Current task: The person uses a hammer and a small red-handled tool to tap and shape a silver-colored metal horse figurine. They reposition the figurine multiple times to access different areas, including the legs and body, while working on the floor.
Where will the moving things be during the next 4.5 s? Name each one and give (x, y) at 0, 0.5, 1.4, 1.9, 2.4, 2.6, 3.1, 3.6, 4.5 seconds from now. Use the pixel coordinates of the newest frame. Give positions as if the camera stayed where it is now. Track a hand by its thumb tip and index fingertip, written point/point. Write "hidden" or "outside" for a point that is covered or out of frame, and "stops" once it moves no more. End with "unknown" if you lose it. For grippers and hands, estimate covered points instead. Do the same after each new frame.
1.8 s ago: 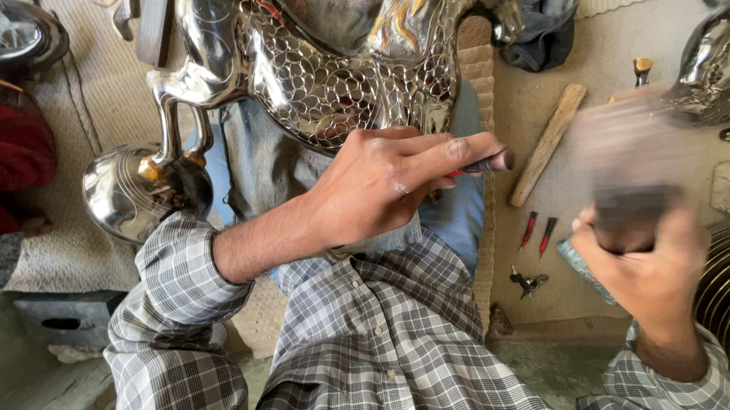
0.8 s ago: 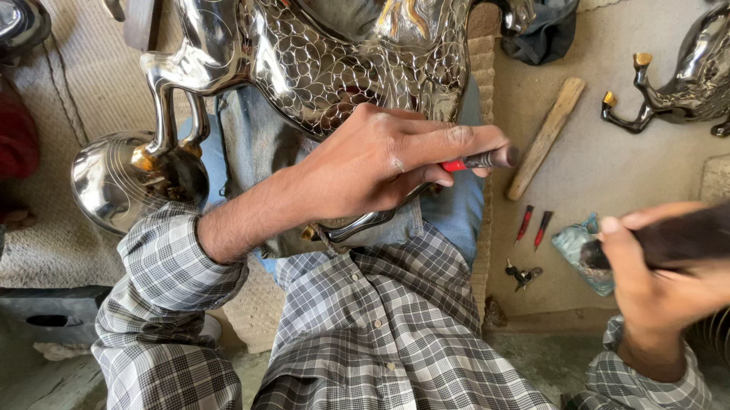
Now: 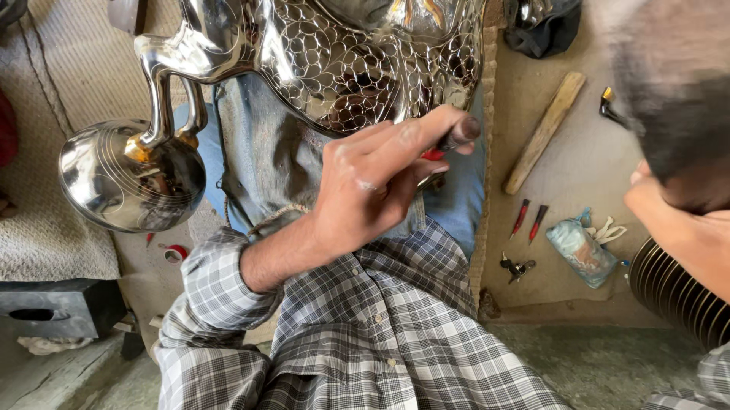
small red-handled chisel: (451, 142) (473, 163) (509, 195) (468, 155) (437, 150) (450, 154) (459, 160) (440, 151) (414, 158)
dark wooden mallet block: (679, 114) (547, 155) (577, 207) (605, 212) (711, 200) (682, 137) (582, 157) (703, 214) (622, 105)
left hand: (424, 149)/(457, 109) (421, 170)/(413, 133) (449, 164)/(516, 175) (463, 165)/(493, 137) (432, 165)/(440, 126) (428, 168)/(449, 134) (440, 166)/(478, 129) (429, 176)/(446, 119) (418, 176)/(417, 141)
right hand: (613, 200)/(613, 189) (625, 168)/(614, 171) (569, 228)/(618, 226) (551, 224)/(630, 219) (653, 197)/(667, 190) (620, 192)/(623, 186) (607, 214)/(645, 165) (656, 203)/(671, 193) (607, 164)/(578, 104)

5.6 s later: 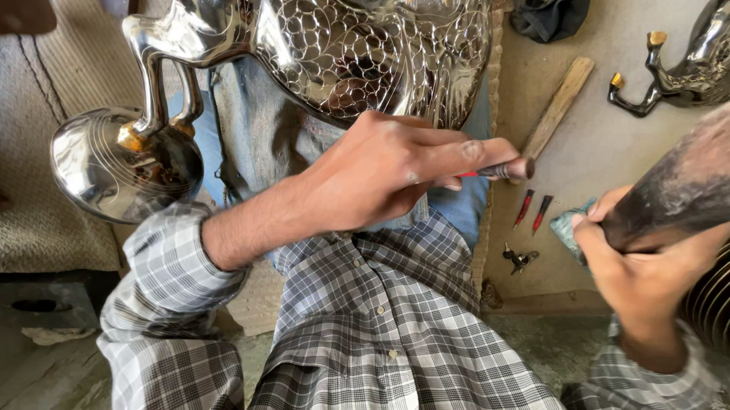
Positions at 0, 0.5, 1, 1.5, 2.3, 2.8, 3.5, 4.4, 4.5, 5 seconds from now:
small red-handled chisel: (493, 171) (488, 220) (446, 117) (402, 147) (410, 164) (409, 140) (415, 155) (405, 170) (401, 159) (454, 165)
dark wooden mallet block: (673, 194) (555, 241) (599, 211) (609, 161) (550, 125) (563, 139) (543, 119) (537, 145) (532, 137) (661, 160)
left hand: (432, 161)/(512, 144) (450, 189)/(516, 206) (440, 146)/(454, 94) (418, 168)/(403, 130) (424, 169)/(420, 141) (417, 171)/(415, 115) (421, 174)/(430, 134) (416, 176)/(407, 138) (415, 164)/(400, 130) (439, 173)/(466, 145)
right hand: (586, 217)/(682, 176) (539, 236)/(568, 221) (555, 217)/(628, 208) (601, 188)/(669, 168) (628, 199)/(607, 144) (630, 208)/(631, 138) (627, 190)/(600, 127) (635, 181)/(574, 130) (624, 184)/(600, 112) (621, 207)/(658, 178)

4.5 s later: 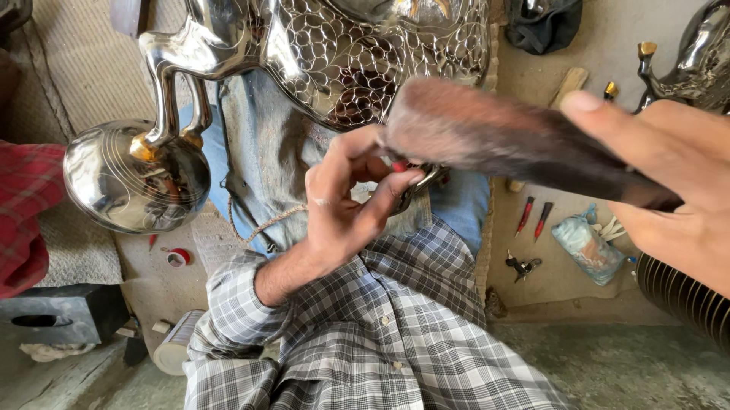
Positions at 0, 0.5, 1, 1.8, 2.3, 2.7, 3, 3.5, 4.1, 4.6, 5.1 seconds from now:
small red-handled chisel: (397, 164) (448, 168) (490, 195) (446, 146) (390, 155) (385, 157) (390, 163) (396, 172) (393, 147) (396, 157) (397, 175)
dark wooden mallet block: (525, 139) (655, 158) (571, 212) (584, 207) (631, 139) (682, 140) (495, 145) (497, 141) (540, 117) (626, 86) (583, 96)
left hand: (411, 168)/(395, 135) (434, 176)/(458, 148) (424, 168)/(494, 172) (443, 158)/(474, 133) (409, 170)/(386, 125) (404, 172)/(383, 131) (402, 179)/(387, 150) (412, 174)/(399, 151) (406, 176)/(396, 122) (408, 179)/(408, 133) (407, 184)/(407, 151)
right hand: (618, 182)/(588, 112) (619, 206)/(654, 177) (545, 234)/(618, 208) (510, 240)/(604, 204) (563, 218)/(639, 109) (595, 206)/(617, 189) (597, 199)/(596, 141) (585, 176)/(519, 116) (611, 168)/(583, 91) (622, 156)/(648, 77) (594, 175)/(592, 99)

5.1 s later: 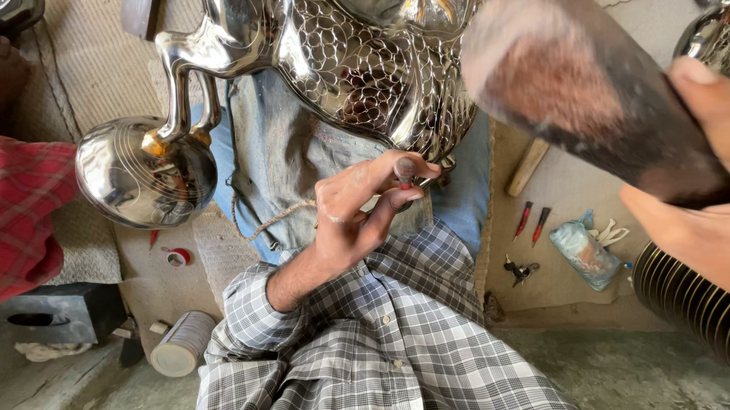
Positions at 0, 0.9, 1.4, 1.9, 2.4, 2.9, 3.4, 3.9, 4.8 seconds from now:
small red-handled chisel: (405, 175) (403, 184) (424, 183) (465, 188) (480, 222) (292, 202) (272, 229) (258, 283) (68, 128)
dark wooden mallet block: (587, 102) (542, 134) (544, 166) (619, 199) (541, 237) (506, 192) (512, 179) stops
thin twisted rope: (283, 212) (283, 212) (283, 212) (299, 212) (314, 212) (327, 212) (325, 244) (301, 265) (193, 240)
left hand: (414, 185)/(416, 152) (416, 194)/(411, 176) (422, 189)/(429, 165) (420, 179)/(470, 181) (442, 203)/(501, 211) (292, 211)/(291, 181) (288, 225)/(276, 216) (263, 263)/(246, 260) (81, 136)/(66, 103)
right hand: (597, 180)/(597, 106) (602, 188)/(588, 122) (609, 222)/(627, 157) (574, 218)/(608, 192) (537, 237)/(584, 246) (492, 207)/(524, 179) (367, 289)/(374, 247) (379, 312)/(380, 266) (339, 285)/(330, 271)

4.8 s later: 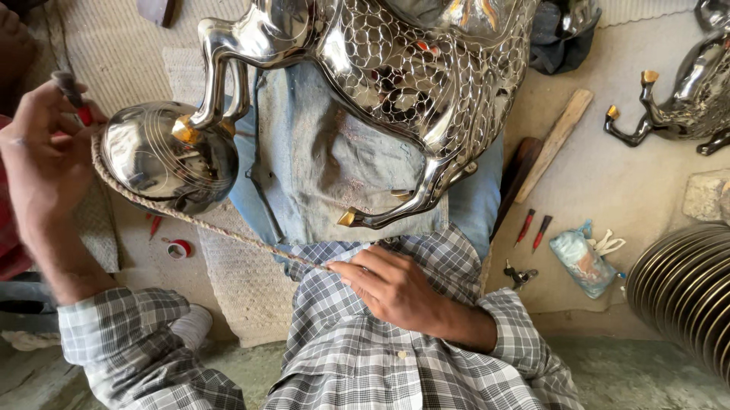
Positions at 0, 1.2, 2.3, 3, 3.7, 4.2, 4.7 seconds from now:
small red-handled chisel: (75, 99) (178, 12) (432, 141) (509, 126) (552, 170) (544, 177) (552, 157)
dark wooden mallet block: (516, 182) (516, 182) (516, 182) (539, 182) (600, 248) (592, 230) (684, 212)
thin twisted rope: (200, 223) (402, 59) (344, 60) stops
left hand: (87, 109)/(75, 72) (164, 11)/outside (385, 160)/(420, 126) (513, 139)/(542, 97) (516, 174)/(591, 172) (511, 179)/(583, 185) (510, 153)/(589, 141)
right hand: (343, 278)/(335, 264) (615, 93)/(618, 71) (513, 120)/(516, 105) (502, 198)/(538, 177) (510, 251)/(554, 251) (541, 249)/(611, 247) (571, 226)/(659, 209)

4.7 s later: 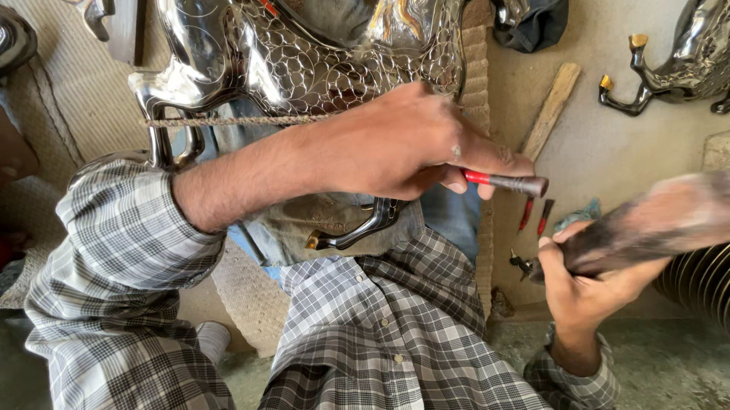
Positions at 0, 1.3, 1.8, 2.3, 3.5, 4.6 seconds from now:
small red-handled chisel: (500, 181) (503, 173) (498, 196) (489, 223) (432, 142) (459, 127)
dark wooden mallet block: (639, 230) (633, 219) (632, 243) (639, 307) (552, 117) (541, 223)
left hand: (461, 180)/(532, 164) (470, 185)/(536, 158) (463, 203)/(532, 179) (461, 218)/(528, 225) (424, 156)/(437, 116) (445, 148)/(467, 97)
right hand: (554, 235)/(640, 212) (535, 233)/(623, 211) (544, 241)/(648, 234) (563, 252)/(603, 254) (612, 184)/(627, 157) (476, 210)/(531, 165)

